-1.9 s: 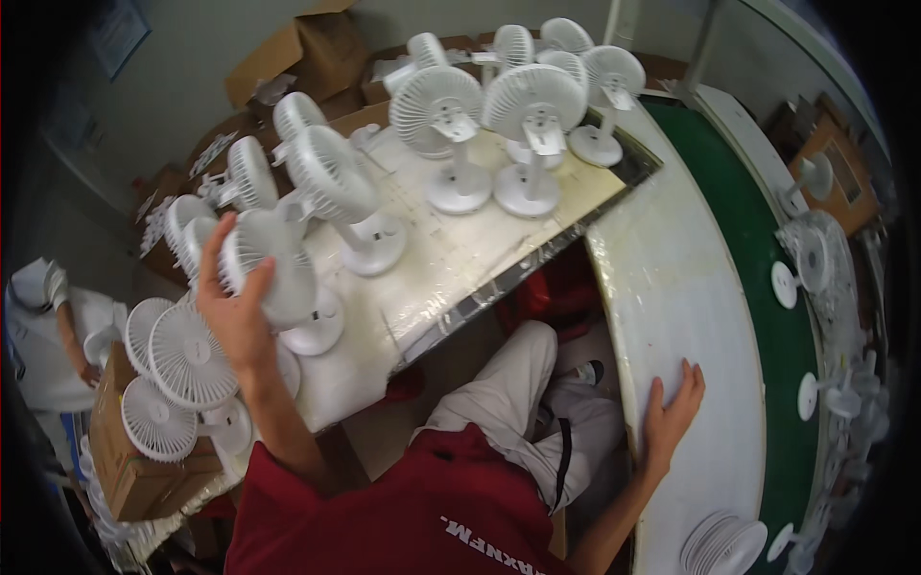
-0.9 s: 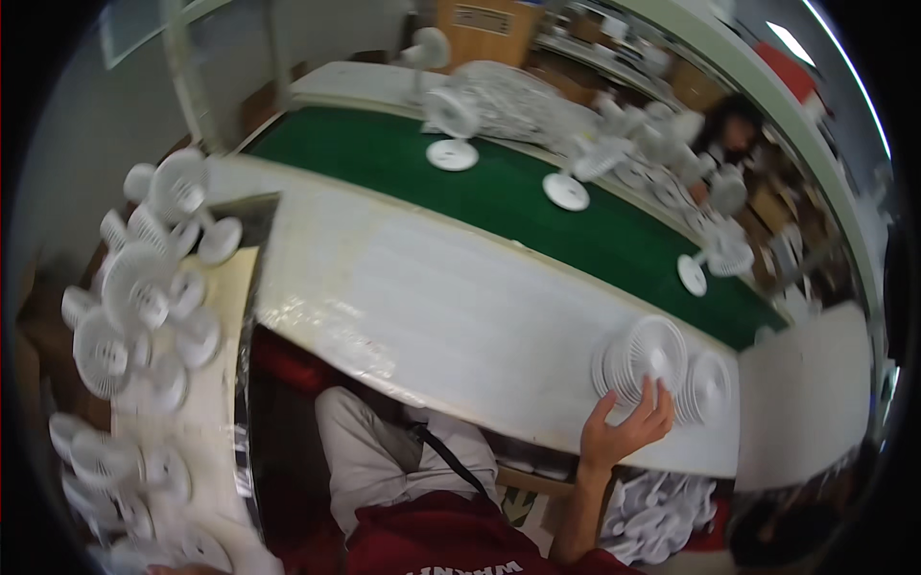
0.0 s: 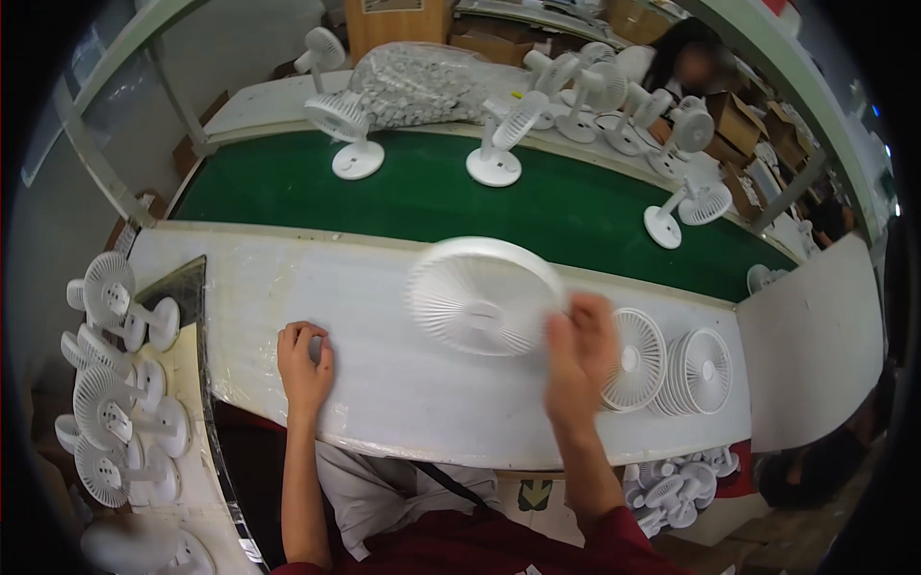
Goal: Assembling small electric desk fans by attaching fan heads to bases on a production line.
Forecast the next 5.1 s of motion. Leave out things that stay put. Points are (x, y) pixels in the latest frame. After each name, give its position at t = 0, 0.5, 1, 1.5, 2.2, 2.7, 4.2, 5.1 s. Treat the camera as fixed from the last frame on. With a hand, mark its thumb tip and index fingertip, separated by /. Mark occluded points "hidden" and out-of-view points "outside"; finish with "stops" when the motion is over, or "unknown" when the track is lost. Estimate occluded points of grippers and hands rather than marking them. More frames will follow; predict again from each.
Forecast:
round white fan grille: (485, 298) (383, 351) (389, 409) (411, 335) (440, 295) (426, 363) (413, 503) (445, 480)
white desk fan body: (343, 132) (343, 132) (298, 185) (291, 301) (343, 291) (359, 395) (444, 507) (512, 473)
left hand: (326, 349)/(327, 340) (268, 292)/(268, 257) (269, 178)/(274, 151) (281, 273)/(269, 237) (352, 287)/(319, 261) (377, 398)/(325, 369) (397, 441)/(435, 432) (510, 507)/(439, 389)
right hand: (541, 339)/(555, 320) (425, 338)/(427, 319) (397, 366)/(399, 339) (434, 309)/(432, 274) (437, 310)/(464, 270) (463, 396)/(434, 331) (452, 528)/(419, 471) (517, 536)/(493, 391)

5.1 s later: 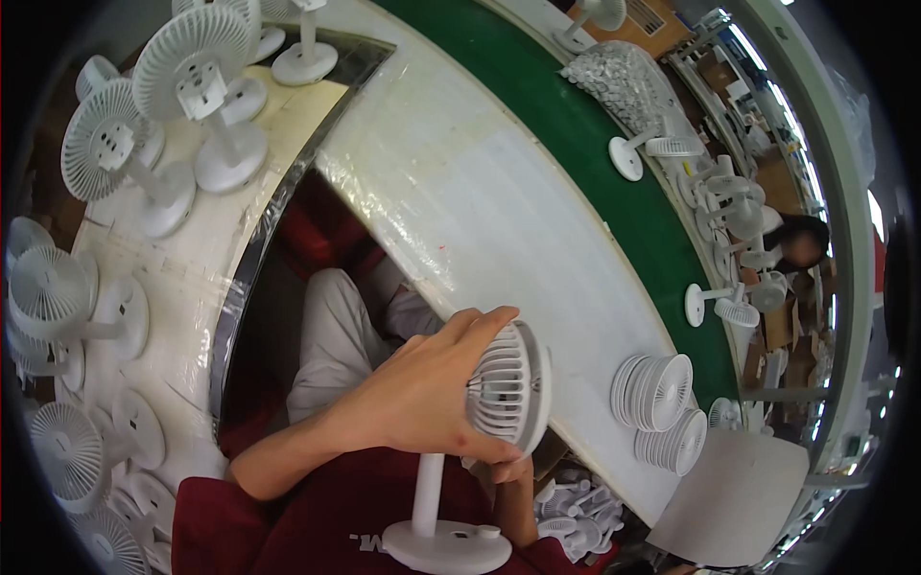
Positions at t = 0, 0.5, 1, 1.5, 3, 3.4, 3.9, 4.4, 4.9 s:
round white fan grille: (534, 388) (558, 389) (539, 395) (438, 386) (367, 408) (380, 414) (317, 335) (312, 348) (343, 365)
white desk fan body: (486, 424) (508, 433) (491, 434) (410, 410) (358, 396) (363, 408) (320, 353) (314, 362) (341, 372)
left hand: (499, 449)/(506, 314) (528, 457)/(532, 321) (519, 461)/(523, 319) (438, 410)/(456, 323) (359, 442)/(374, 385) (371, 431)/(402, 363) (283, 314)/(324, 282) (291, 307)/(323, 303) (324, 337)/(350, 314)

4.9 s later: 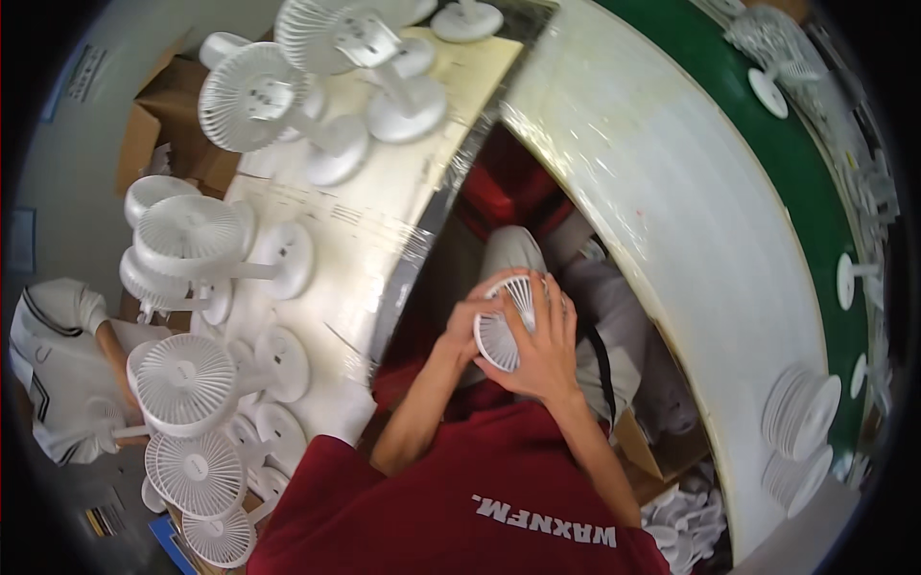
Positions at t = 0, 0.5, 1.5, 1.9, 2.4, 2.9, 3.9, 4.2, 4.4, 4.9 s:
round white fan grille: (509, 323) (475, 244) (320, 167) (264, 193) stops
white desk fan body: (507, 331) (437, 267) (316, 194) (282, 210) stops
round white fan grille: (817, 417) (817, 417) (817, 417) (817, 417) (812, 425) (763, 297) (700, 242) (674, 205) (670, 227) (738, 276)
white desk fan body: (777, 79) (777, 79) (777, 79) (777, 79) (777, 79) (777, 79) outside (575, 23) (567, 88) (679, 174)
left hand: (494, 294)/(521, 273) (472, 312)/(454, 210) (306, 163)/(260, 127) (387, 210)/(387, 196) (671, 228)/(683, 219) (716, 219)/(723, 214) outside outside (494, 69)/(493, 31) (650, 171)/(654, 122)
right hand: (481, 354)/(502, 290) (675, 258)/(708, 219) (673, 260)/(678, 245) (712, 326)/(730, 312) (742, 426)/(762, 419) (697, 272)/(712, 256) (566, 265)/(649, 241) (567, 216)/(639, 194) (586, 249)/(632, 199) (667, 250)/(717, 239)

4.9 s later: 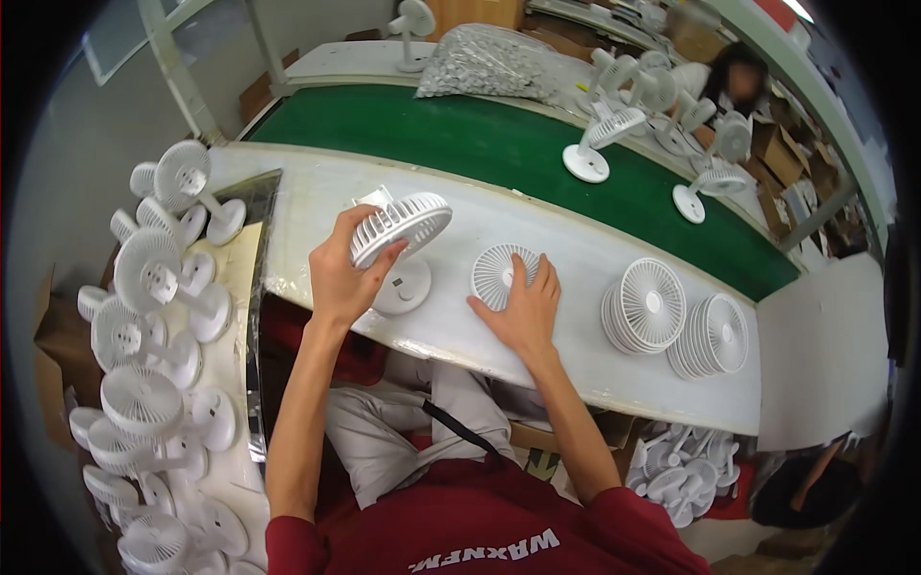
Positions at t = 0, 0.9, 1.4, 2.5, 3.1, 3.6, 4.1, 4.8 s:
round white fan grille: (508, 280) (482, 322) (456, 432) (491, 375) (553, 323) (571, 307) (550, 335) (482, 343)
white desk fan body: (400, 244) (420, 317) (489, 449) (522, 413) (592, 377) (603, 360) (586, 378) (510, 363)
left hand: (397, 253)/(373, 214) (416, 321)/(376, 294) (432, 404)/(444, 393) (536, 427)/(460, 335) (591, 375)/(490, 299) (606, 359)/(504, 293) (587, 366)/(506, 312) (508, 344)/(471, 294)
right hand: (483, 297)/(520, 255) (488, 408)/(506, 277) (494, 480)/(459, 401) (539, 451)/(491, 330) (614, 412)/(533, 297) (644, 403)/(540, 306) (612, 429)/(553, 303) (536, 371)/(476, 292)

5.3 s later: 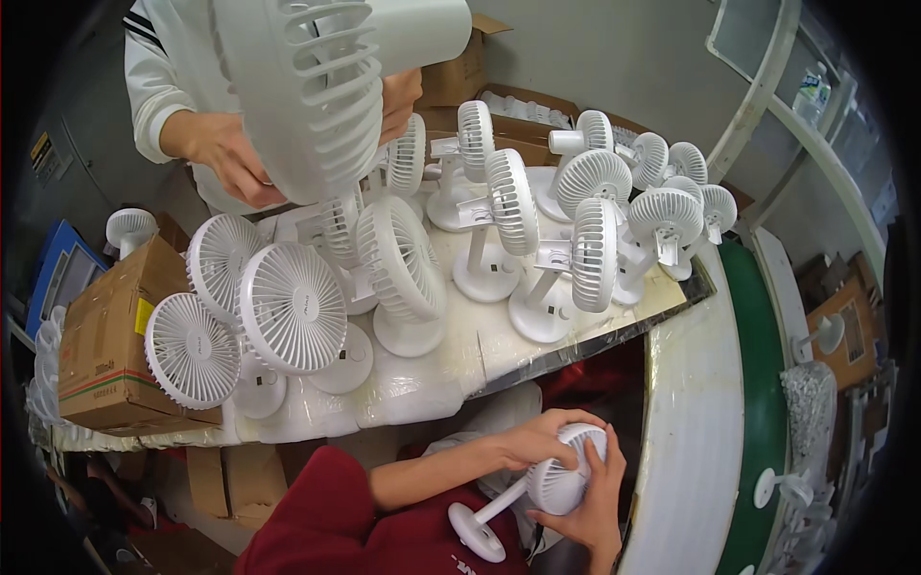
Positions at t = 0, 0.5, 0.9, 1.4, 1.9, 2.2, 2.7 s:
round white fan grille: (573, 470) (530, 449) (509, 451) (500, 451) (515, 471) (518, 472) (509, 521)
white desk fan body: (540, 484) (503, 464) (486, 465) (480, 465) (498, 476) (504, 480) (512, 505)
white desk fan with cylindrical motor: (324, 93) (437, 98) (597, 58) (873, 266) (744, 481) (723, 495) (739, 489)
left hand: (576, 467)/(601, 428) (508, 459)/(545, 400) (487, 460)/(522, 402) (473, 460)/(515, 405) (482, 474)/(541, 433) (487, 472)/(541, 431) (459, 526)/(524, 501)
right hand: (539, 506)/(591, 439) (410, 163)/(434, 85) outside (851, 211)/(834, 167) (720, 501)/(729, 499) (702, 509)/(716, 506) (575, 539)/(573, 498)

